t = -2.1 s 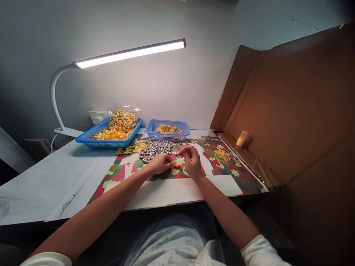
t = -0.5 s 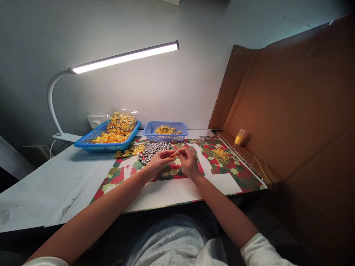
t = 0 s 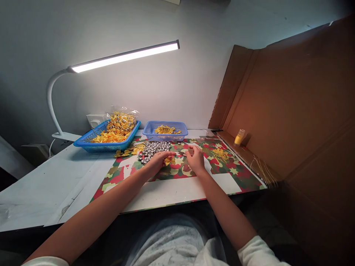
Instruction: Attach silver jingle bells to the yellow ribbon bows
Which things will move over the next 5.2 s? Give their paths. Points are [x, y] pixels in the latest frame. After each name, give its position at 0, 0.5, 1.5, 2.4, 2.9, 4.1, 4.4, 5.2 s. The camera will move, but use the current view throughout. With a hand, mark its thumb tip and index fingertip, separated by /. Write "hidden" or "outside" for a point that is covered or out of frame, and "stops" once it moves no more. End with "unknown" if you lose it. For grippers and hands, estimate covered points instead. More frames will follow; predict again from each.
small red and black thread snips: [183, 154] [186, 151] [181, 155] [180, 156] [183, 152] hidden hidden [194, 154]
left hand: [173, 153]/[175, 156] [174, 153]/[176, 155] [173, 156]/[176, 158] [174, 157]/[175, 161] [174, 155]/[175, 158] [175, 156]/[175, 150] [174, 157]/[172, 148] [175, 156]/[175, 150]
right hand: [186, 151]/[186, 149] [187, 152]/[187, 154] [180, 150]/[184, 163] [179, 150]/[184, 164] [183, 148]/[187, 159] [180, 153]/[178, 151] [170, 154]/[171, 158] [173, 155]/[173, 157]

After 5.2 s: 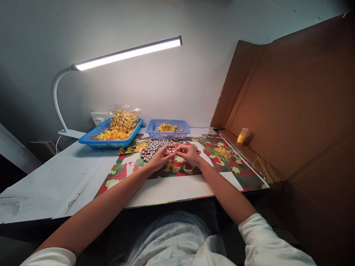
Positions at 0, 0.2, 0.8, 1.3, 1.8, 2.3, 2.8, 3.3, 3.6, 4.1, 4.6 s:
yellow ribbon bow with bell: [170, 162] [171, 165] [169, 155] [171, 153] [170, 154] [170, 154] [170, 155] [171, 154] [172, 154] [171, 154] [170, 157]
left hand: [176, 154]/[176, 148] [177, 157]/[176, 158] [172, 149]/[171, 145] [175, 155]/[172, 148] [175, 156]/[168, 156] [174, 158]/[168, 158] [174, 158]/[167, 159] [174, 157]/[171, 157] stops

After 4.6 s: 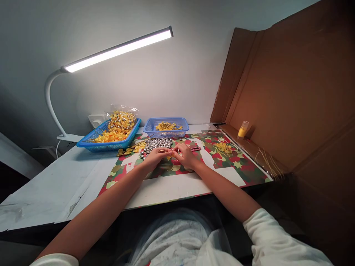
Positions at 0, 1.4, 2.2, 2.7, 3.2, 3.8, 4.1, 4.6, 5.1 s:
left hand: [174, 153]/[172, 153] [173, 153]/[173, 153] [173, 152]/[172, 152] [173, 152]/[171, 151] [173, 152]/[172, 151] [171, 152]/[171, 152] [169, 152]/[171, 153] [168, 147]/[171, 153] [171, 152]/[169, 156]

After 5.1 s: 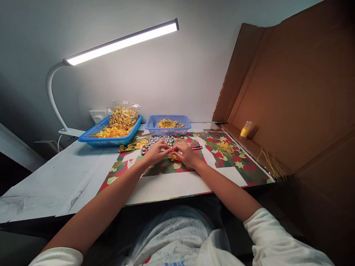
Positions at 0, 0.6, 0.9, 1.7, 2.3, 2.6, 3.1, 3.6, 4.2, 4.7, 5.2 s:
left hand: [172, 150]/[171, 154] [170, 149]/[172, 150] [169, 148]/[166, 152] [168, 152]/[165, 154] [167, 150]/[166, 153] [167, 151]/[164, 156] [166, 152]/[164, 156] [170, 151]/[169, 155] [167, 154]/[166, 157] [166, 155]/[168, 156] [172, 155]/[172, 155]

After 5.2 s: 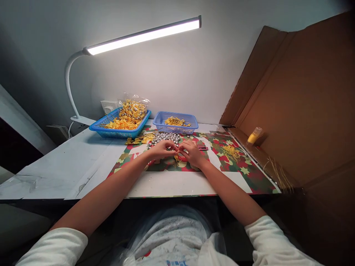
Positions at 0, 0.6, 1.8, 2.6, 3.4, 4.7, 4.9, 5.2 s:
small red and black thread snips: [202, 149] [202, 149] [202, 149] [202, 149] [202, 149] [198, 149] [198, 149] [194, 147]
right hand: [179, 150]/[179, 153] [180, 149]/[180, 152] [180, 148]/[181, 151] [178, 156]/[177, 158] [178, 156]/[178, 158] [183, 150]/[184, 148] [195, 152]/[197, 148] [194, 146]/[196, 149]

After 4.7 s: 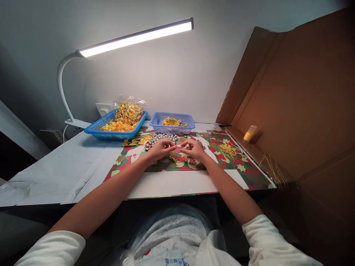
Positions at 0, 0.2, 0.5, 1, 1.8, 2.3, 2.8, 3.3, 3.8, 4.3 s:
yellow ribbon bow with bell: [173, 157] [173, 157] [173, 157] [174, 156] [175, 156] [175, 156] [175, 155] [175, 158] [177, 154] [181, 146]
small red and black thread snips: [196, 149] [195, 149] [191, 147] [185, 151] [185, 151] [188, 149] [190, 149] [192, 150] hidden hidden
right hand: [180, 150]/[181, 148] [192, 152]/[195, 148] [191, 145]/[194, 149] [182, 153]/[189, 158] [181, 153]/[186, 158] [186, 148]/[188, 150] [176, 150]/[176, 152] [220, 139]/[217, 141] [180, 154]/[179, 151] [182, 147]/[181, 149]

